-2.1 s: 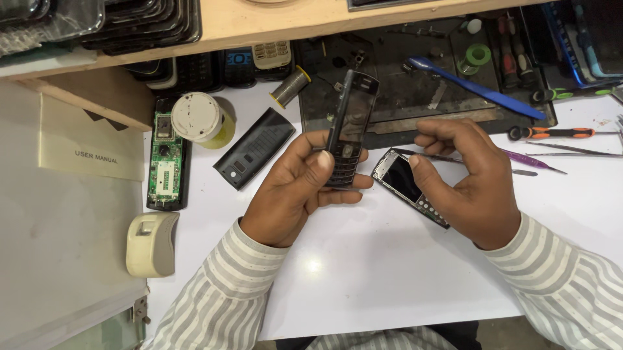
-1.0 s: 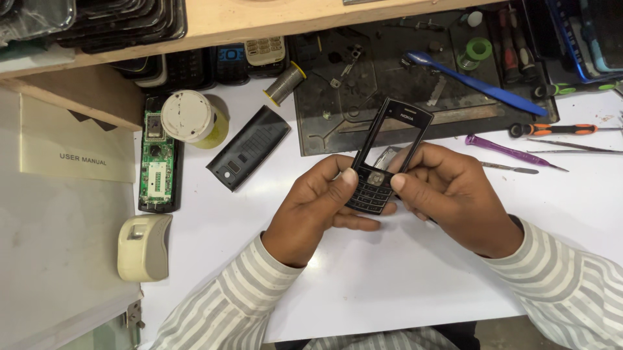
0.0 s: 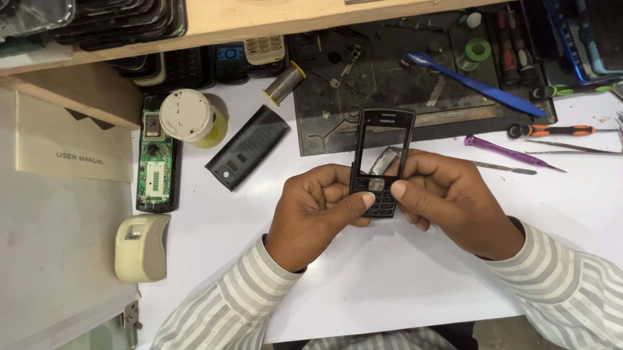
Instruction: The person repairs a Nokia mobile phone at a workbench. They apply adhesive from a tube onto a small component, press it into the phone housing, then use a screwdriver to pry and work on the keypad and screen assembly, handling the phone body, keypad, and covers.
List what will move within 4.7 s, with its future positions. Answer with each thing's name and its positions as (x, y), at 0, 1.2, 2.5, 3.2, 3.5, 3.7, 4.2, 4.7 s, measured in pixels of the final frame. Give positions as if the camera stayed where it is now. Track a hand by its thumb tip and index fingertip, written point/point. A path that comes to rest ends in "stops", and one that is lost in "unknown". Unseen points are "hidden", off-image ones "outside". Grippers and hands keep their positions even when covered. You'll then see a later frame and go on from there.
black Nokia front cover with keypad: (381, 163) (381, 161) (384, 162) (374, 171) (377, 170) (379, 167) (296, 147) (190, 194)
left hand: (367, 197)/(371, 185) (367, 196)/(372, 183) (364, 197)/(367, 162) (378, 220)/(359, 156) (366, 203)/(362, 161) (356, 194)/(356, 155) (263, 178)/(257, 154) (175, 236)/(166, 229)
right hand: (400, 190)/(394, 192) (409, 175)/(391, 188) (412, 176)/(395, 170) (414, 157)/(405, 161) (418, 158)/(407, 157) (420, 155)/(410, 157) (428, 149)/(418, 140) (426, 154)/(418, 148)

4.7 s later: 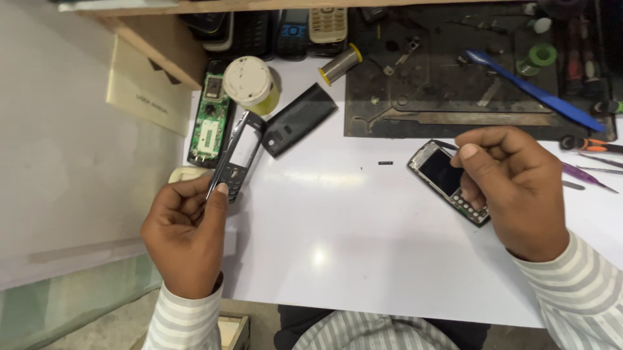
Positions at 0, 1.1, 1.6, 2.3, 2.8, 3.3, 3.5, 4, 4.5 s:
black Nokia front cover with keypad: (237, 156) (237, 176) stops
phone body with exposed screen and key contacts: (451, 182) (451, 182) (451, 182) (451, 182) (451, 182) (444, 177) (434, 185) (437, 193) (437, 193)
left hand: (220, 189)/(212, 182) (252, 208)/(234, 195) (245, 212)/(231, 200) (242, 199)/(228, 196) (377, 159)/(368, 135) (379, 165)/(381, 139) (378, 171)/(379, 157) (375, 147)/(368, 145) (361, 125)/(339, 66)
right hand: (469, 151)/(461, 145) (467, 149)/(460, 148) (467, 148)/(462, 149) (473, 149)/(466, 149) (481, 139)/(481, 132) (425, 199)/(441, 142) (418, 200)/(432, 152) (458, 152)/(461, 139) (450, 154)/(456, 145)

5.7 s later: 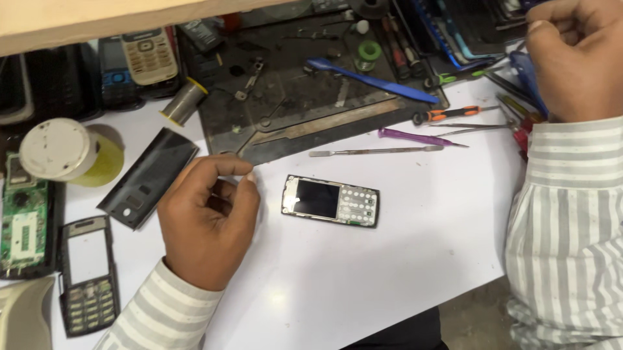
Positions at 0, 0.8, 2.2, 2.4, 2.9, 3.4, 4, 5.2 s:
phone body with exposed screen and key contacts: (331, 201) (331, 201) (302, 192) (299, 190) (298, 190) (299, 188) stops
green and black screwdriver: (467, 75) (435, 85) (363, 118) (375, 128) (381, 141) (385, 156) (363, 166) (375, 141)
left hand: (250, 181)/(248, 172) (278, 211)/(268, 172) (285, 224)/(269, 149) (286, 223)/(266, 146) (286, 217)/(265, 147) (286, 215)/(267, 151) (284, 217)/(264, 158) (286, 214)/(264, 165)
right hand: (538, 35)/(531, 36) (445, 86)/(445, 70) (379, 94)/(381, 57) (387, 115)/(388, 78) (393, 126)/(396, 88) (389, 151)/(392, 112) (385, 169)/(356, 141) (365, 155)/(353, 136)

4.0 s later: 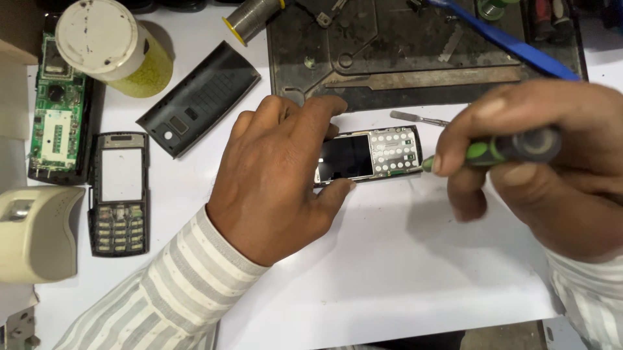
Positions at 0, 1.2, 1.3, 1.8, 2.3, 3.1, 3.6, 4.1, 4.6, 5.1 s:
phone body with exposed screen and key contacts: (366, 156) (367, 152) (366, 153) (366, 153) (365, 152) (366, 153) (366, 153) (365, 152) (347, 146) (381, 142)
green and black screwdriver: (482, 153) (508, 119) (502, 120) (485, 121) (488, 113) (486, 106) (478, 120) (484, 115) (467, 113) (445, 90)
left hand: (342, 188)/(341, 111) (345, 184)/(338, 119) (345, 186)/(338, 121) (343, 188)/(337, 123) (344, 187)/(337, 124) (345, 187)/(336, 123) (345, 187)/(336, 120) (345, 188)/(337, 122) (322, 177)/(320, 109) (350, 155)/(379, 116)
right hand: (526, 166)/(488, 115) (503, 139)/(470, 108) (476, 144)/(479, 96) (474, 140)/(491, 100) (515, 115)/(481, 98) (512, 107)/(475, 92) (485, 130)/(452, 114) (469, 133)/(472, 104) (452, 129)/(442, 107) (432, 109)/(496, 17)

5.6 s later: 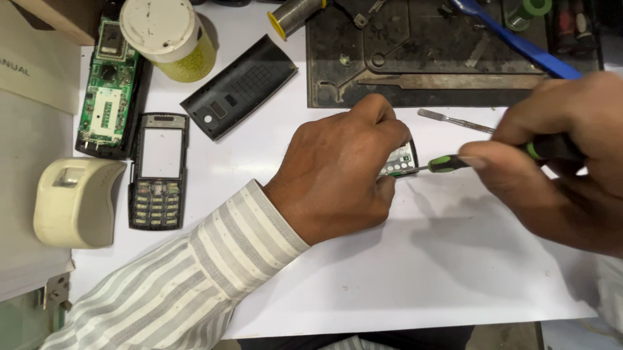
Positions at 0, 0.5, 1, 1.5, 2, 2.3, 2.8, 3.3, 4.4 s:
phone body with exposed screen and key contacts: (399, 158) (395, 141) (391, 141) stops
green and black screwdriver: (487, 156) (471, 130) (470, 138) (465, 122) (465, 141) (458, 146) (465, 134) (448, 157) (479, 131)
left hand: (377, 177)/(388, 154) (370, 166)/(382, 143) (370, 164)/(383, 138) (369, 166)/(379, 141) (368, 166)/(380, 140) (367, 164)/(381, 139) (367, 165)/(382, 139) stops
right hand: (461, 159)/(488, 145) (460, 133)/(510, 112) (465, 160)/(490, 122) (449, 166)/(475, 100) (464, 161)/(485, 129) (462, 166)/(461, 129) (465, 145)/(491, 114) (468, 184)/(466, 147) (470, 171)/(486, 110)

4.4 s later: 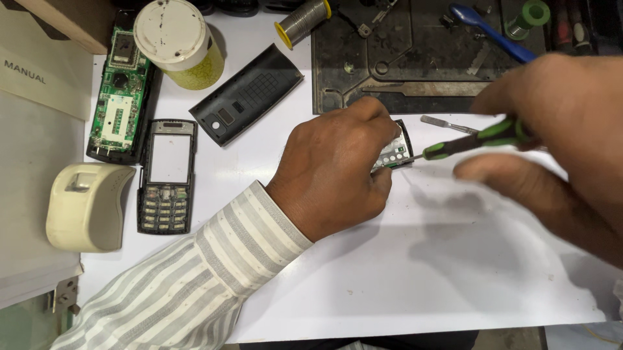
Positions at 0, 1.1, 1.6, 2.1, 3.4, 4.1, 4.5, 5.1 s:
green and black screwdriver: (482, 138) (488, 132) (517, 119) (502, 206) (450, 106) (472, 66) (460, 59) (456, 63)
left hand: (374, 171)/(387, 141) (374, 170)/(386, 142) (375, 170)/(386, 140) (379, 167)/(393, 91) (374, 165)/(368, 164) (374, 167)/(370, 158) (376, 167)/(370, 157) (378, 166)/(374, 150)
right hand: (474, 177)/(489, 118) (494, 147)/(493, 99) (524, 108)/(515, 89) (420, 167)/(420, 145) (400, 64)/(399, 50) (480, 38)/(485, 36) (462, 42)/(468, 31) (458, 50)/(464, 36)

